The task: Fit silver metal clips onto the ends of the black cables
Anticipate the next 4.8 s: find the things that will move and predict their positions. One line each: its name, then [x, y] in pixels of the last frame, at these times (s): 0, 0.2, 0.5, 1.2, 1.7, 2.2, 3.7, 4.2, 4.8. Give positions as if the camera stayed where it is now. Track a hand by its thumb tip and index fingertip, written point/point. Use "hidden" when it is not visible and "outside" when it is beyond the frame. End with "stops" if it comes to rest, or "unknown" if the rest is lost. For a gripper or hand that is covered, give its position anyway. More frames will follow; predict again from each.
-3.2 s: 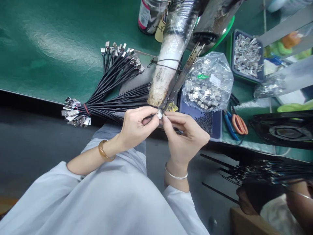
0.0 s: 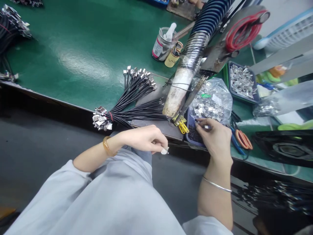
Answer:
black cable: [149, 142] [154, 129] [155, 125] [158, 128] [157, 126] [158, 124] [159, 124] [161, 124] [157, 125]
silver metal connector clip: [207, 127] [207, 127] [206, 123] [174, 129] stops
left hand: [166, 153]/[162, 156] [174, 140]/[168, 138] [174, 132]/[166, 131] [170, 132]/[168, 134] [176, 131]/[168, 133] [172, 128]/[172, 132] [170, 125]/[171, 129] [171, 126]/[175, 129] [171, 127]/[172, 128]
right hand: [195, 124]/[198, 128] [197, 124]/[198, 127] [200, 123]/[205, 128] [173, 131]/[172, 131] [175, 132]/[172, 131] [178, 131]/[179, 134] [177, 128]/[177, 131] stops

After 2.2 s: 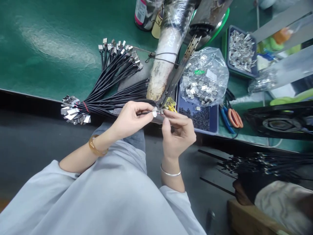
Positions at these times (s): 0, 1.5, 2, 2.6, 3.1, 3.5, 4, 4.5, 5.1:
black cable: [142, 112] [144, 111] [145, 111] [140, 113] [141, 113] [142, 113] [141, 117] [139, 121] [140, 124]
silver metal connector clip: [161, 112] [162, 111] [162, 112] [160, 113] [159, 111] [159, 112] [161, 119] [162, 123] [161, 117]
left hand: [157, 115]/[158, 120] [155, 112]/[157, 116] [156, 112]/[161, 115] [155, 114]/[157, 115] [154, 112]/[156, 112] [153, 112]/[157, 114] [150, 119]/[154, 120] [147, 122]/[149, 127] [148, 121]/[148, 130]
right hand: [164, 118]/[165, 121] [163, 114]/[163, 117] [163, 115]/[162, 121] [162, 116]/[162, 120] [161, 114]/[160, 119] [160, 114]/[160, 120] [164, 117]/[169, 122] [160, 124]/[161, 121] [161, 120]/[162, 125]

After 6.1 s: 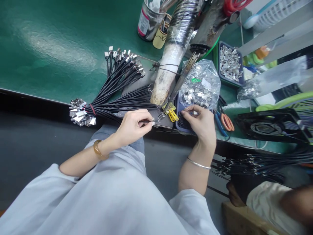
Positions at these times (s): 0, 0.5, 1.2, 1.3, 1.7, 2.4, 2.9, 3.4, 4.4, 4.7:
black cable: [144, 121] [144, 121] [144, 122] [143, 122] [144, 125] [146, 119] [149, 116] [149, 116] [126, 123] [132, 130]
silver metal connector clip: [161, 117] [160, 115] [160, 116] [161, 117] [163, 127] [163, 117] [165, 113] [164, 116] [144, 132] [155, 140]
left hand: [151, 122]/[152, 127] [150, 121]/[151, 126] [151, 122]/[150, 127] [151, 122]/[151, 127] [158, 128]/[159, 129] [158, 119]/[159, 124] [157, 113]/[159, 118] [157, 114]/[158, 119] [126, 135]/[130, 137] [142, 139]/[144, 140]
right hand: [181, 112]/[184, 114] [163, 120]/[160, 123] [160, 118]/[157, 127] [161, 119]/[159, 128] [166, 121]/[161, 121] [167, 124]/[168, 125] [166, 116]/[166, 120] [164, 120]/[164, 124] [181, 124]/[182, 128] [187, 130]/[187, 135]

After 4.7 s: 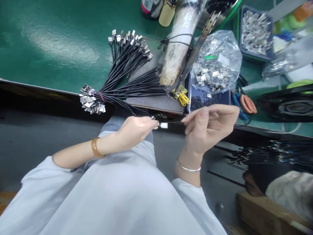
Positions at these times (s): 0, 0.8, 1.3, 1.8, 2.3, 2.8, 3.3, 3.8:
black cable: [139, 117] [147, 114] [147, 113] [140, 108] [140, 108] hidden hidden hidden
black cable: hidden hidden hidden [129, 114] [140, 125] [147, 116] [151, 113] [151, 113]
silver metal connector clip: [164, 125] [170, 119] [171, 115] [155, 119] [155, 119] hidden hidden hidden
thin solder wire: [180, 96] [177, 98] [183, 94] [183, 100] [182, 99] [190, 107] hidden hidden
left hand: [151, 125]/[153, 127] [158, 115]/[162, 121] [151, 115]/[154, 115] [128, 126]/[129, 126] [156, 135]/[148, 139] [170, 125]/[165, 127] [178, 119]/[166, 131] [181, 120]/[168, 122]
right hand: [200, 108]/[200, 114] [171, 106]/[176, 112] [178, 105]/[181, 111] [186, 105]/[187, 110] [187, 105]/[188, 112] [188, 113]/[191, 119] [184, 117]/[185, 119] [185, 118]/[187, 120]

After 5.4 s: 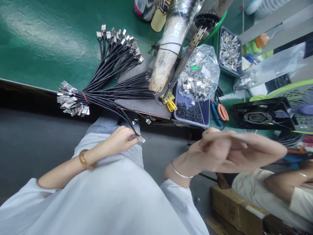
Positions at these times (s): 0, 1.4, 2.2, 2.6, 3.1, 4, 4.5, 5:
black cable: [126, 122] [140, 104] [144, 108] [144, 114] [144, 109] [144, 113] [142, 110] [145, 117]
silver metal connector clip: hidden [194, 107] [170, 109] [165, 109] [161, 111] [165, 107] [168, 106] [160, 110]
thin solder wire: hidden [196, 93] [172, 97] [172, 97] [171, 97] [171, 97] [172, 97] hidden
left hand: [137, 138]/[132, 145] [159, 109]/[151, 108] [158, 111]/[155, 111] [157, 117]/[155, 117] [158, 115]/[159, 115] [158, 116]/[154, 117] [157, 115]/[152, 115] [158, 120]/[153, 122]
right hand: [210, 126]/[214, 121] [193, 104]/[198, 111] [170, 112]/[172, 113] [174, 110]/[174, 113] [159, 117]/[163, 116] [173, 112]/[173, 115] [173, 116]/[175, 116] [168, 115]/[171, 116]

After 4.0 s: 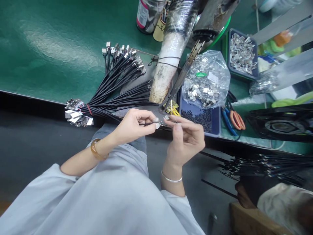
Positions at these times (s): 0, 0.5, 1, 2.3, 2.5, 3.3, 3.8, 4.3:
black cable: [145, 123] [143, 121] [146, 127] [146, 117] [146, 116] [146, 116] stops
silver metal connector clip: [166, 118] [170, 118] [161, 121] [166, 113] [166, 111] [165, 111] [165, 111] [165, 117]
thin solder wire: [172, 108] [173, 109] hidden [177, 105] [177, 104] [175, 104] [175, 105] [170, 111]
left hand: [159, 127]/[156, 128] [158, 126]/[154, 126] [160, 131]/[155, 133] [159, 116]/[156, 120] [159, 116]/[156, 121] [158, 115]/[158, 120] [158, 115]/[158, 121] [157, 119]/[158, 125]
right hand: [174, 123]/[175, 126] [174, 128]/[176, 129] [170, 126]/[173, 128] [166, 121]/[165, 125] [166, 119]/[164, 124] [164, 118]/[162, 124] [162, 119]/[161, 125] [165, 119]/[166, 121]

